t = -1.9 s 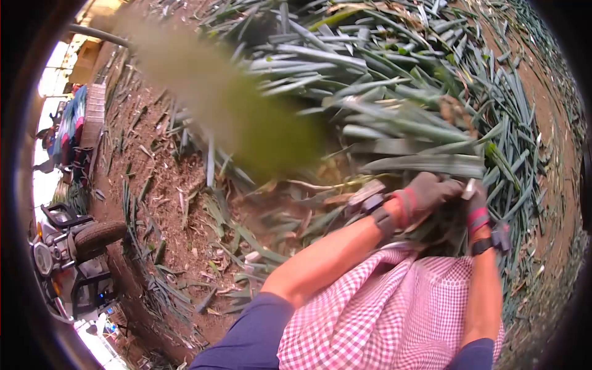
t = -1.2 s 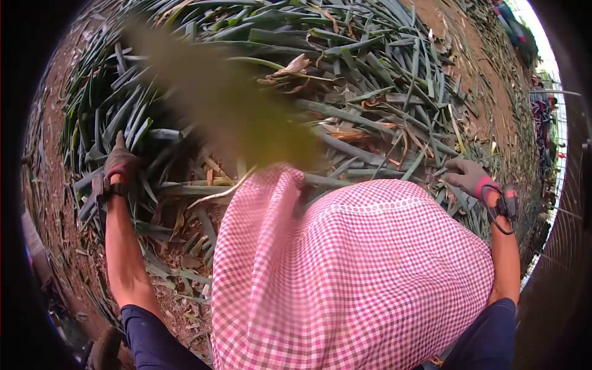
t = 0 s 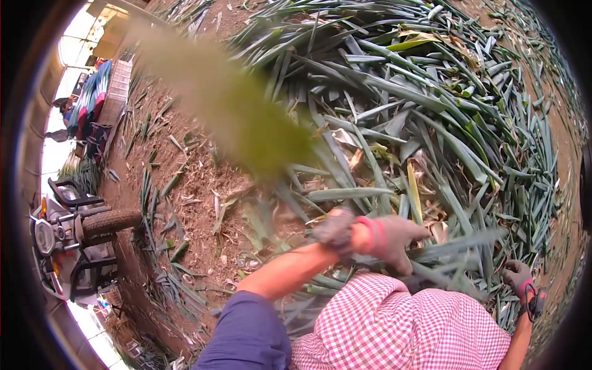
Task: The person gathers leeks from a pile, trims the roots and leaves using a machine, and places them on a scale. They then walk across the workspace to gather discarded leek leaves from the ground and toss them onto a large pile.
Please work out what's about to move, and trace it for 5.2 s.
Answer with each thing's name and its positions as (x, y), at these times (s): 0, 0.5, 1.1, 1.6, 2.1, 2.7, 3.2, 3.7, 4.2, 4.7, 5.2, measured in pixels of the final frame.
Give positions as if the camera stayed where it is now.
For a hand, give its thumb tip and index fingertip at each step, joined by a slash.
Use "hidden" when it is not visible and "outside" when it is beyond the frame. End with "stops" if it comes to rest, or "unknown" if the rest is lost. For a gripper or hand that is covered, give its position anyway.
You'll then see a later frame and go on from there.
armful of loose leek leaves: hidden hidden (379, 178) (377, 171) (396, 167) (400, 166) (400, 169) (408, 166) (426, 157) (392, 156) (394, 171)
left hand: (406, 253)/(415, 224) (323, 118)/(316, 119) (355, 157)/(348, 150) (349, 161)/(343, 149) (370, 168)/(368, 153) (389, 159)/(370, 131) (376, 159)/(365, 135) (389, 157)/(367, 137) (384, 157)/(366, 138) (380, 153)/(368, 139) (407, 193)/(403, 190)
right hand: (506, 273)/(506, 266) (500, 277)/(501, 271) (563, 250)/(566, 236) (483, 130)/(485, 94) (512, 254)/(513, 247) (525, 180)/(533, 158) (514, 318)/(515, 320) (493, 82)/(497, 62) (496, 166)/(491, 162) (401, 61)/(403, 44) (440, 165)/(423, 156)

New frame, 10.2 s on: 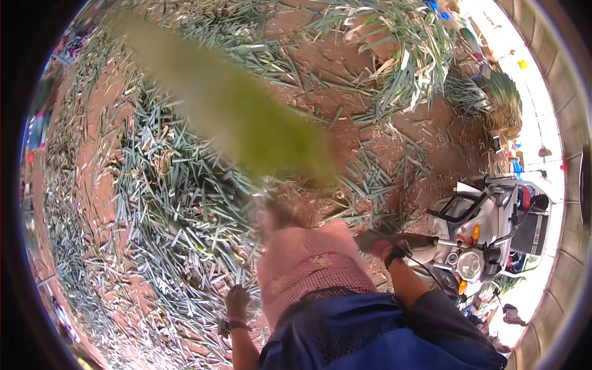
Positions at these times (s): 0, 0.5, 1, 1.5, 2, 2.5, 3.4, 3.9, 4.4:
left hand: (239, 288)/(240, 285) (230, 263)/(229, 262) (247, 203)/(247, 202) (314, 160)/(313, 162) (353, 128)/(351, 133) (420, 77)/(420, 80) (443, 90)/(443, 91) (449, 77)/(448, 79) (462, 70)/(460, 70)
right hand: (358, 245)/(358, 243) (347, 244)/(347, 243) (366, 251)/(365, 252) (405, 213)/(399, 216) (427, 193)/(422, 196) (458, 159)/(454, 160) (482, 125)/(480, 126) (485, 122)/(483, 124) (486, 89)/(485, 90)

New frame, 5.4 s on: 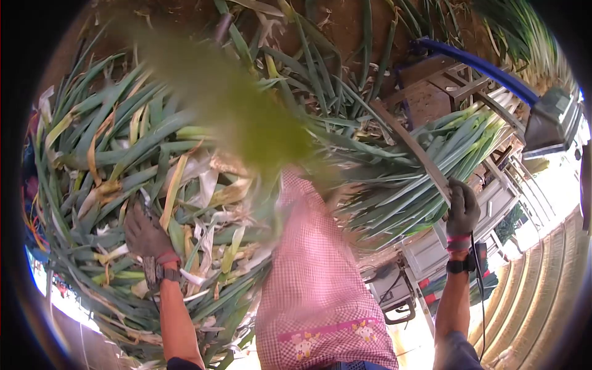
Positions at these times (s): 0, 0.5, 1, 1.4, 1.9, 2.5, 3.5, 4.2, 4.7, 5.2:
long flat knife: (418, 154) (417, 144) (417, 145) (415, 143) (418, 147) (412, 144) (427, 159) (429, 179) (416, 169) (420, 168)
metal-handled carrier heaped with leek scraps: (157, 203) (157, 203) (157, 203) (157, 203) (157, 203) (157, 203) (132, 254) outside outside (201, 369)
left hand: (148, 212)/(136, 202) (150, 210)/(135, 199) (148, 209)/(135, 200) (144, 210)/(136, 199) (149, 215)/(138, 198) (167, 124)/(158, 107) (218, 119)/(199, 110) outside outside outside
right hand: (458, 189)/(454, 183) (460, 189)/(455, 183) (459, 190)/(454, 184) (459, 191)/(454, 183) (459, 190)/(454, 183) (457, 192)/(452, 184) (457, 189)/(452, 181) (454, 192)/(448, 182) (446, 181)/(442, 169) (449, 172)/(448, 157)

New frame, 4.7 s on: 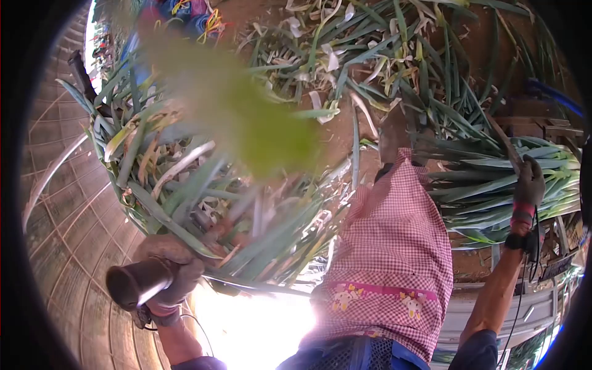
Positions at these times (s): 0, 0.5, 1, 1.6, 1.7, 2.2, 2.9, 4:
metal-handled carrier heaped with leek scraps: (204, 180) (211, 201) (220, 196) (213, 187) (209, 186) (192, 168) (182, 162) (143, 156)
left hand: (200, 264)/(177, 257) (147, 258)/(144, 260) (180, 273)/(168, 275) (201, 268)/(181, 270) (208, 272)/(179, 266) (202, 278)/(184, 258) (214, 282)/(196, 261) (203, 292)/(194, 260)

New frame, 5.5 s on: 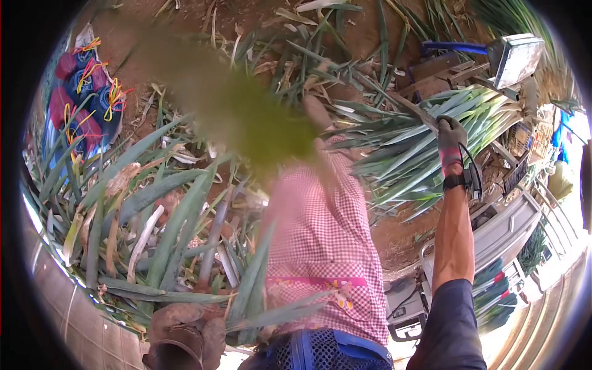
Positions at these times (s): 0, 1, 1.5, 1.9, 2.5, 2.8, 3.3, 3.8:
metal-handled carrier heaped with leek scraps: (153, 231) (222, 184) (275, 132) (259, 135) stops
left hand: (226, 324)/(201, 297) (273, 154)/(259, 141) (327, 94)/(324, 88) (306, 118)/(305, 108) (317, 257)/(315, 246) (386, 284)/(381, 277) (423, 294)/(418, 291) (413, 297)/(409, 290)
right hand: (443, 119)/(440, 117) (446, 127)/(443, 129) (446, 222)/(441, 212) (387, 282)/(381, 282) (422, 277)/(417, 273) (409, 296)/(408, 292) (391, 293)/(387, 292) (404, 295)/(402, 294)

